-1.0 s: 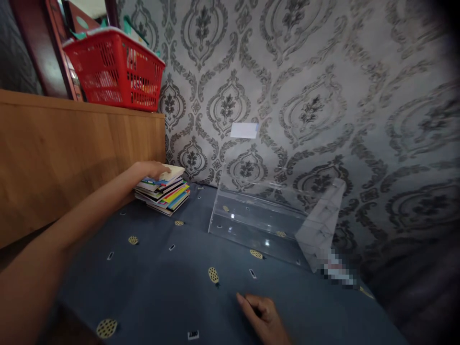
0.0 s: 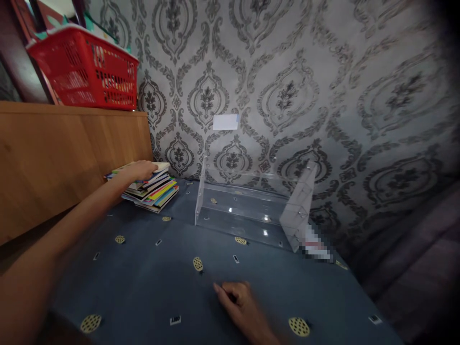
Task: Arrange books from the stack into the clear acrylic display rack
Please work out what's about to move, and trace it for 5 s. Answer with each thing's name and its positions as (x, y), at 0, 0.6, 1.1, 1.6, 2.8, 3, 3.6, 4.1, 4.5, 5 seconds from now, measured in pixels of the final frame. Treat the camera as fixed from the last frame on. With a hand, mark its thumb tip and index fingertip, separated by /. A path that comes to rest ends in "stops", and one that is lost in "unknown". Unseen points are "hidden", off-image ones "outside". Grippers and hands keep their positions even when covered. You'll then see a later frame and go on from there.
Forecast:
cream and green paperback book: (145, 169) (146, 176) (150, 174) (152, 194) (180, 256) (208, 273) (254, 300) (252, 298) stops
left hand: (151, 174)/(155, 173) (138, 186)/(150, 175) (145, 179)/(156, 171) (142, 206)/(157, 192) (162, 242)/(159, 233) (185, 252)/(182, 241) (227, 267)/(232, 259) (217, 252)/(223, 244) (217, 251)/(222, 244) (217, 242)/(219, 236)
right hand: (213, 281)/(232, 302) (212, 282)/(232, 304) (212, 282)/(231, 303) (212, 281)/(233, 302) (226, 281)/(221, 267) (239, 274)/(234, 260) (264, 277)/(256, 276) (221, 282)/(215, 259) (251, 284)/(246, 259) (224, 300)/(213, 275)

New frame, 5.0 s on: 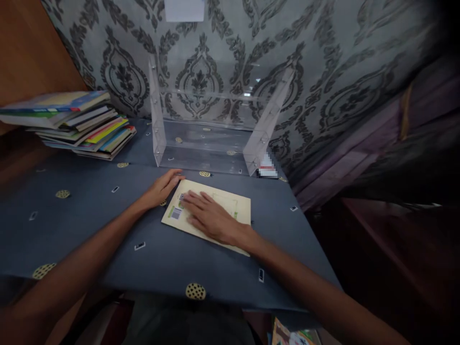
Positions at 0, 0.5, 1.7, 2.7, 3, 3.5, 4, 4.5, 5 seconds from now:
cream and green paperback book: (208, 215) (209, 215) (209, 213) (187, 251) (190, 252) (187, 207) (176, 188) (199, 211) (200, 214)
left hand: (179, 177)/(184, 172) (177, 174)/(182, 172) (182, 186)/(185, 176) (184, 193)/(189, 188) (184, 193)/(190, 189) (183, 192)/(189, 193) (178, 180)/(186, 183) (179, 178)/(182, 177) (178, 189)/(186, 181)
right hand: (187, 221)/(178, 206) (179, 207)/(172, 196) (233, 221)/(230, 201) (204, 292)/(210, 259) (209, 293)/(214, 258) (203, 190)/(231, 144) (199, 176)/(207, 189) (215, 189)/(224, 203) (211, 192)/(207, 194)

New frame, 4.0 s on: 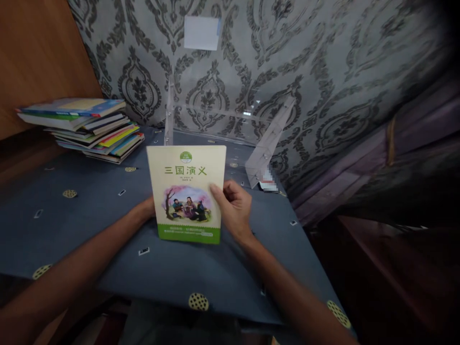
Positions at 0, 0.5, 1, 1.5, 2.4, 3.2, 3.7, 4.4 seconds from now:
cream and green paperback book: (188, 195) (204, 219) stops
left hand: (185, 187)/(192, 191) (186, 186)/(187, 185) (183, 196)/(191, 189) (184, 196)/(191, 186) (184, 196)/(190, 188) (185, 197)/(191, 189) (185, 196)/(189, 190) (191, 216)/(189, 188)
right hand: (210, 185)/(215, 198) (221, 199)/(228, 213) (217, 201)/(212, 203) (203, 203)/(197, 191) (217, 253)/(209, 229) (216, 290)/(215, 251) (214, 217)/(210, 197) (215, 199)/(213, 187)

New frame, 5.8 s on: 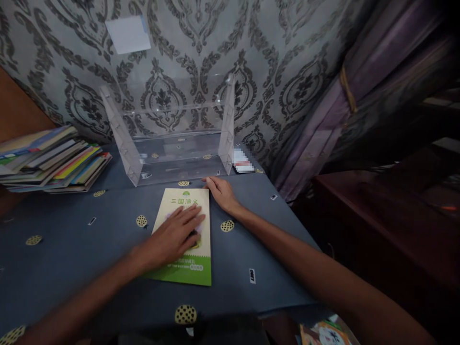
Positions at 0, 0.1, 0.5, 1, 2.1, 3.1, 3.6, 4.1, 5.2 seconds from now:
cream and green paperback book: (180, 233) (180, 233) (177, 233) (171, 231) (150, 229) (148, 229) (148, 229) (152, 231) (161, 224)
left hand: (199, 235)/(206, 217) (208, 239)/(215, 221) (210, 237)/(210, 225) (201, 221)/(200, 216) (186, 216)/(187, 209) (184, 207)/(179, 212) (187, 212)/(181, 212) (154, 205)/(155, 202) (172, 271)/(184, 230)
right hand: (206, 177)/(199, 182) (206, 177)/(200, 181) (205, 177)/(199, 182) (201, 181)/(195, 187) (199, 186)/(190, 187) (200, 184)/(191, 185) (194, 194)/(189, 200) (189, 204)/(185, 207) (182, 196)/(176, 191)

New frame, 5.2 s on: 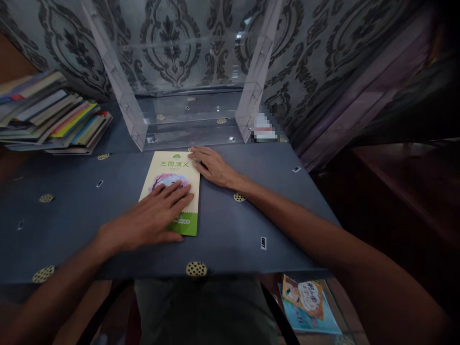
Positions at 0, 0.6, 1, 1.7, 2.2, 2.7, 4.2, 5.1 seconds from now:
cream and green paperback book: (170, 191) (171, 186) (171, 186) (173, 189) (171, 189) (170, 189) (179, 176) (190, 159)
left hand: (183, 234)/(195, 198) (186, 223)/(195, 202) (185, 223)/(195, 202) (180, 200)/(189, 185) (167, 165)/(170, 156) (161, 164)/(161, 155) (159, 149)/(164, 139) (190, 171)/(189, 155)
right hand: (193, 164)/(185, 158) (199, 176)/(190, 180) (200, 179)/(194, 192) (187, 202)/(187, 205) (194, 157)/(193, 153) (179, 204)/(184, 174) (198, 168)/(189, 159) (214, 153)/(203, 137)

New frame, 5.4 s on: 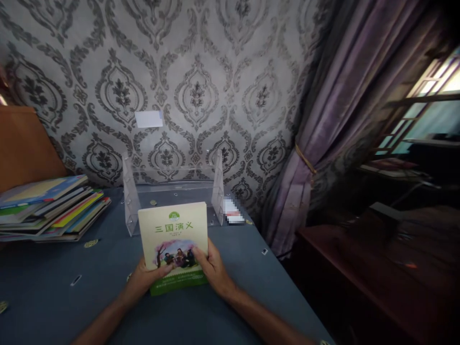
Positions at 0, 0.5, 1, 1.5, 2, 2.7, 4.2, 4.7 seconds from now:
cream and green paperback book: (175, 249) (174, 252) (179, 250) (176, 253) (177, 250) (184, 242) (197, 124) (199, 134)
left hand: (173, 262)/(173, 244) (171, 265)/(169, 246) (175, 264)/(177, 247) (175, 267)/(176, 245) (169, 262)/(172, 251) (170, 246)/(173, 241) (184, 127)/(184, 124) (190, 134)/(187, 137)
right hand: (194, 247)/(187, 231) (196, 249)/(189, 236) (197, 255)/(190, 238) (197, 257)/(189, 242) (199, 253)/(190, 246) (207, 240)/(204, 238) (213, 126)/(210, 119) (214, 132)/(213, 127)

